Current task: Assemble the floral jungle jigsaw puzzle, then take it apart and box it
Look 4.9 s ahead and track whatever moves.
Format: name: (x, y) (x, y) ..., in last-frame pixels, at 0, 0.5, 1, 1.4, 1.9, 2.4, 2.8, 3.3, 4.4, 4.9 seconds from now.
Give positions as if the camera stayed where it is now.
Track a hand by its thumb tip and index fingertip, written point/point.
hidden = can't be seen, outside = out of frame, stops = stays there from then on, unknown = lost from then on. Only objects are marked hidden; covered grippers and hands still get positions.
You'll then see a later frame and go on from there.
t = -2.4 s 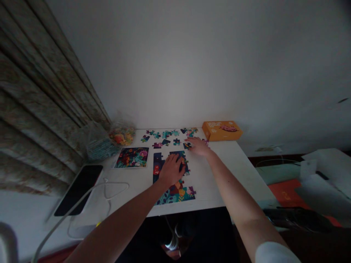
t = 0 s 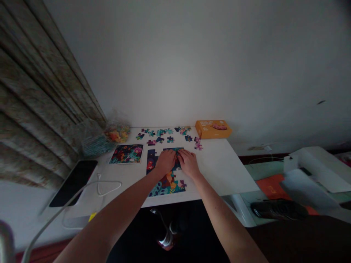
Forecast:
navy and teal puzzle piece: (188, 138) (188, 138) (188, 138) (188, 140) (187, 142) (188, 143) (190, 147) stops
left hand: (174, 157)/(175, 156) (177, 159)/(180, 154) (178, 159)/(181, 154) (178, 159)/(180, 154) (178, 159)/(180, 154) (178, 159)/(181, 154) (178, 159)/(182, 154) (178, 159)/(182, 154) (183, 155)/(187, 152) (172, 171)/(174, 164)
right hand: (179, 156)/(176, 152) (182, 158)/(177, 151) (191, 145)/(189, 139) unknown

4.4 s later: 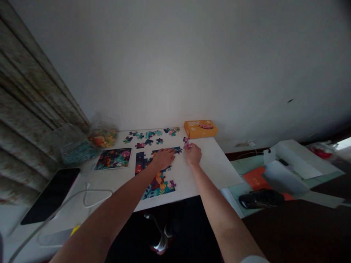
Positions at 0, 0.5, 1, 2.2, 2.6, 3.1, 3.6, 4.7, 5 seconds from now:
pink flower puzzle piece: (188, 147) hidden hidden (196, 151) (191, 152) (188, 156) (180, 157) stops
left hand: (173, 157)/(176, 153) (162, 173)/(163, 166) (162, 173)/(164, 166) (162, 173)/(164, 166) (174, 165)/(177, 158) (186, 160)/(185, 154) (176, 164)/(177, 153) (173, 163)/(174, 156) (173, 163)/(174, 157)

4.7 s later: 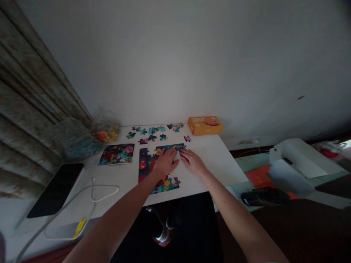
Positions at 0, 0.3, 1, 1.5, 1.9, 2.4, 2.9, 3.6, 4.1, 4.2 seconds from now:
teal and pink puzzle piece: (176, 129) (176, 129) (176, 129) (176, 129) (176, 128) (178, 135) (185, 156) (184, 162) stops
left hand: (177, 160)/(177, 153) (177, 160)/(178, 153) (149, 144)/(150, 138) (164, 137)/(164, 133) (179, 130)/(176, 127) (177, 138)/(177, 130) (182, 160)/(186, 154) (180, 166)/(180, 157) (180, 168)/(184, 161) (180, 168)/(183, 161)
right hand: (181, 158)/(177, 154) (181, 157)/(177, 154) (180, 157)/(178, 154) (181, 157)/(179, 153) (181, 155)/(181, 151) (184, 151)/(183, 149) (186, 152)/(184, 151) (185, 157)/(186, 157) stops

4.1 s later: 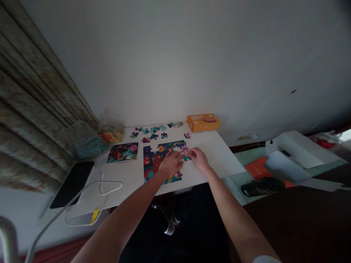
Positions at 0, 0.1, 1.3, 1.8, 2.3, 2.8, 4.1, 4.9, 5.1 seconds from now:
purple and magenta puzzle piece: (146, 140) (146, 140) (146, 140) (146, 140) (146, 140) (146, 140) (146, 139) (190, 152) (193, 153)
left hand: (182, 162)/(185, 156) (182, 162)/(184, 156) (182, 161)/(183, 156) (181, 162)/(183, 155) (182, 161)/(183, 155) (181, 161)/(183, 155) (145, 143)/(146, 135) (188, 153)/(184, 151) (192, 154)/(189, 153)
right hand: (187, 153)/(188, 153) (187, 154)/(188, 152) (188, 161)/(188, 155) (188, 157)/(187, 151) (185, 160)/(182, 153) (185, 160)/(182, 153) (187, 157)/(187, 154) (197, 152)/(195, 151) (196, 152)/(195, 151)

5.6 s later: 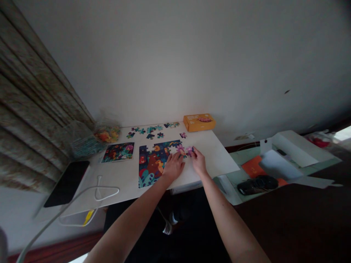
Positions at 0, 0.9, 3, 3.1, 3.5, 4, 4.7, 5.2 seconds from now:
pink and purple puzzle piece: (183, 135) (183, 135) hidden hidden (198, 148) (198, 145) (193, 147) (187, 146)
left hand: (182, 163)/(185, 156) (182, 163)/(185, 156) (160, 173)/(162, 165) (160, 173)/(162, 165) (160, 172)/(162, 165) (175, 162)/(178, 158) (181, 157)/(181, 151) (181, 157)/(181, 150)
right hand: (191, 151)/(190, 147) (186, 156)/(183, 153) unknown

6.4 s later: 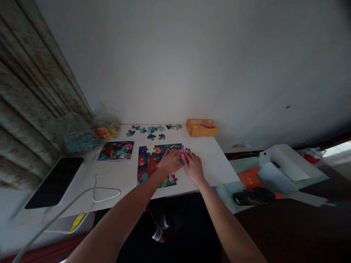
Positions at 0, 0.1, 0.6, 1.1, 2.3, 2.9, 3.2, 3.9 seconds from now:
dark teal leaf puzzle piece: (162, 137) (162, 137) (162, 137) (161, 135) (180, 162) (191, 161) (193, 158) (178, 156)
left hand: (182, 161)/(183, 155) (181, 160)/(182, 155) (162, 141)/(163, 135) (160, 138)/(160, 132) (173, 159)/(175, 159) (163, 163)/(164, 156) stops
right hand: (184, 158)/(183, 154) (184, 158)/(183, 154) (184, 158)/(183, 154) (184, 158)/(183, 154) (185, 162)/(183, 160) (188, 160)/(190, 163) (190, 158)/(193, 153) (177, 155)/(177, 152)

